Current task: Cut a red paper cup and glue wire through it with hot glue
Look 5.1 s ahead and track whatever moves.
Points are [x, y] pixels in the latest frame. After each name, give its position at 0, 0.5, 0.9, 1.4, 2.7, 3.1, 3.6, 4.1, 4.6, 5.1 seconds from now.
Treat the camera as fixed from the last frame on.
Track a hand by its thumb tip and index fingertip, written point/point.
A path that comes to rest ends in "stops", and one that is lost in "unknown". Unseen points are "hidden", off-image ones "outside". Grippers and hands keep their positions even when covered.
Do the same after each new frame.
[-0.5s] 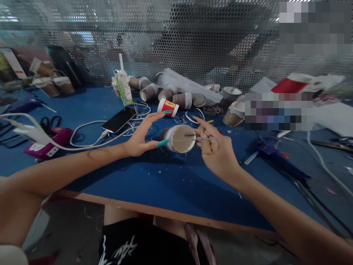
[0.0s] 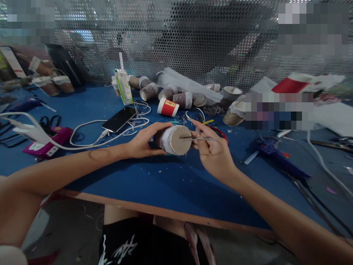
twine-wrapped cup with white lace trim and handle: [173, 140] [173, 140] [173, 140] [173, 140] [173, 140] [173, 139] [168, 135] [171, 137] [173, 142] [170, 131]
left hand: [167, 154]/[174, 123] [167, 154]/[173, 125] [167, 154]/[173, 125] [167, 153]/[173, 125] [167, 154]/[173, 124] [167, 154]/[172, 124] [157, 154]/[160, 119] [163, 155]/[166, 122] [167, 158]/[173, 127] [167, 148]/[165, 120]
right hand: [194, 134]/[187, 118] [195, 133]/[188, 116] [196, 133]/[189, 116] [195, 133]/[189, 118] [193, 135]/[193, 114] [191, 135]/[191, 116] [199, 154]/[194, 120] [199, 146]/[185, 128] [191, 135]/[183, 133] [199, 136]/[188, 129]

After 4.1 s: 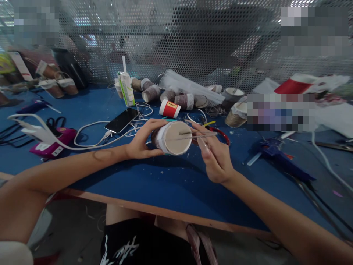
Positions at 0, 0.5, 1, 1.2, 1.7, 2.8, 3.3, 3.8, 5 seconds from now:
twine-wrapped cup with white lace trim and handle: [173, 138] [175, 143] [172, 132] [166, 123] [165, 118] [162, 117] [167, 121] [174, 142] [174, 141]
left hand: [165, 156]/[168, 123] [169, 158]/[174, 128] [169, 149]/[167, 121] [166, 137]/[160, 116] [165, 134]/[158, 112] [163, 130]/[156, 107] [166, 138]/[163, 112] [170, 158]/[178, 124] [169, 156]/[177, 126]
right hand: [201, 147]/[186, 129] [192, 136]/[184, 134] [201, 137]/[190, 130] [199, 134]/[189, 135] [190, 137]/[194, 145] [195, 132]/[198, 137] [195, 127]/[192, 131] [194, 133]/[199, 148] [192, 135]/[198, 153]

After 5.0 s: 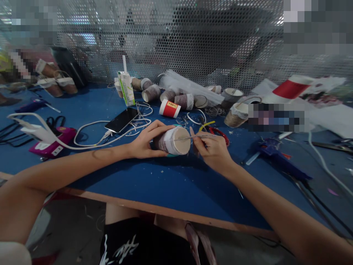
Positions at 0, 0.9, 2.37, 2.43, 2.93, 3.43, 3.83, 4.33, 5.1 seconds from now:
twine-wrapped cup with white lace trim and handle: [174, 141] [168, 121] [160, 98] [163, 98] [162, 103] stops
red paper cup: [170, 109] [170, 109] [170, 109] [170, 109] [176, 110] [176, 113] [180, 116] [182, 115] [187, 117]
bundle of long white strips: [192, 88] [192, 88] [192, 88] [192, 88] [190, 86] [199, 55] [211, 15] [222, 53] [237, 74]
left hand: [169, 156]/[178, 126] [166, 138]/[160, 109] [160, 95]/[146, 84] [161, 94]/[147, 81] [179, 120]/[189, 106] [180, 121]/[192, 110] [187, 123]/[192, 117] [190, 125]/[196, 120] [190, 126]/[199, 120]
right hand: [192, 135]/[198, 152] [214, 134]/[206, 142] [228, 84]/[231, 106] [225, 85]/[228, 103] [209, 98]/[217, 88] unknown

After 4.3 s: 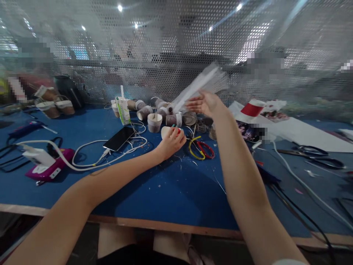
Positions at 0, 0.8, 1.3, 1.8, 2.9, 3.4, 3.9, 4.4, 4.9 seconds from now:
red paper cup: [172, 132] [177, 134] [177, 133] hidden [161, 139] stops
bundle of long white strips: [197, 87] [206, 105] stops
tangled bundle of gray twine: hidden [204, 124] [205, 113] [208, 100] [195, 82] [225, 89] [203, 80] [184, 96] [166, 98]
white lace scrap: hidden hidden hidden [202, 115] [180, 109] [133, 122] [133, 138] stops
left hand: [179, 140]/[184, 136] [180, 141]/[187, 136] [181, 141]/[187, 136] [174, 139]/[184, 127] [176, 122]/[170, 124] [134, 114]/[136, 111] [143, 109]/[148, 106] [157, 114]/[158, 109] [172, 116]/[177, 103]
right hand: [196, 89]/[187, 97] [206, 114]/[206, 115] unknown

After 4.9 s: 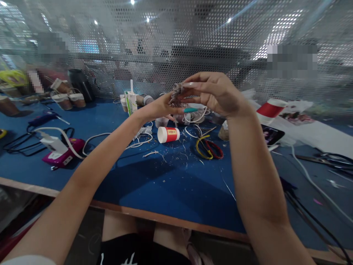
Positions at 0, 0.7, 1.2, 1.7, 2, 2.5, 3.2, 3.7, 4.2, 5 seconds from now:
red paper cup: [169, 135] [169, 135] [169, 135] [169, 135] [169, 135] [169, 135] [183, 138] [181, 132] [196, 131] [174, 128]
tangled bundle of gray twine: [178, 93] [170, 83] [159, 76] [162, 78] [153, 71] [158, 131] [177, 116] [155, 76] [156, 107] [143, 96]
left hand: [182, 112]/[187, 99] [168, 86]/[176, 85] [156, 79]/[165, 75] [162, 78]/[169, 85] [157, 76]/[168, 86] [159, 136]/[158, 136] [173, 119]/[177, 121] [157, 79]/[166, 84] [157, 108]/[158, 111] [145, 94]/[149, 93]
right hand: [187, 84]/[186, 83] [176, 117]/[178, 113] [187, 122]/[192, 119] [208, 111]/[209, 112] [210, 114]/[211, 117] [207, 119]/[205, 113] [189, 126]/[184, 118] [185, 142]/[185, 134] [199, 132]/[210, 134] [204, 82]/[211, 97]

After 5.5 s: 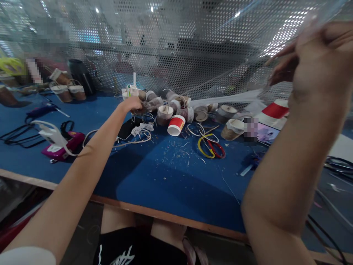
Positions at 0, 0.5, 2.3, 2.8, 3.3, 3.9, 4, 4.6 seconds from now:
tangled bundle of gray twine: [146, 104] [145, 119] [142, 118] [141, 116] [141, 114] [147, 115] [147, 115] [152, 105]
strand of gray twine: [261, 94] [204, 98] hidden [231, 90] [213, 110] [214, 117] hidden hidden
right hand: [292, 12]/[274, 59] [209, 71]/[211, 90] unknown

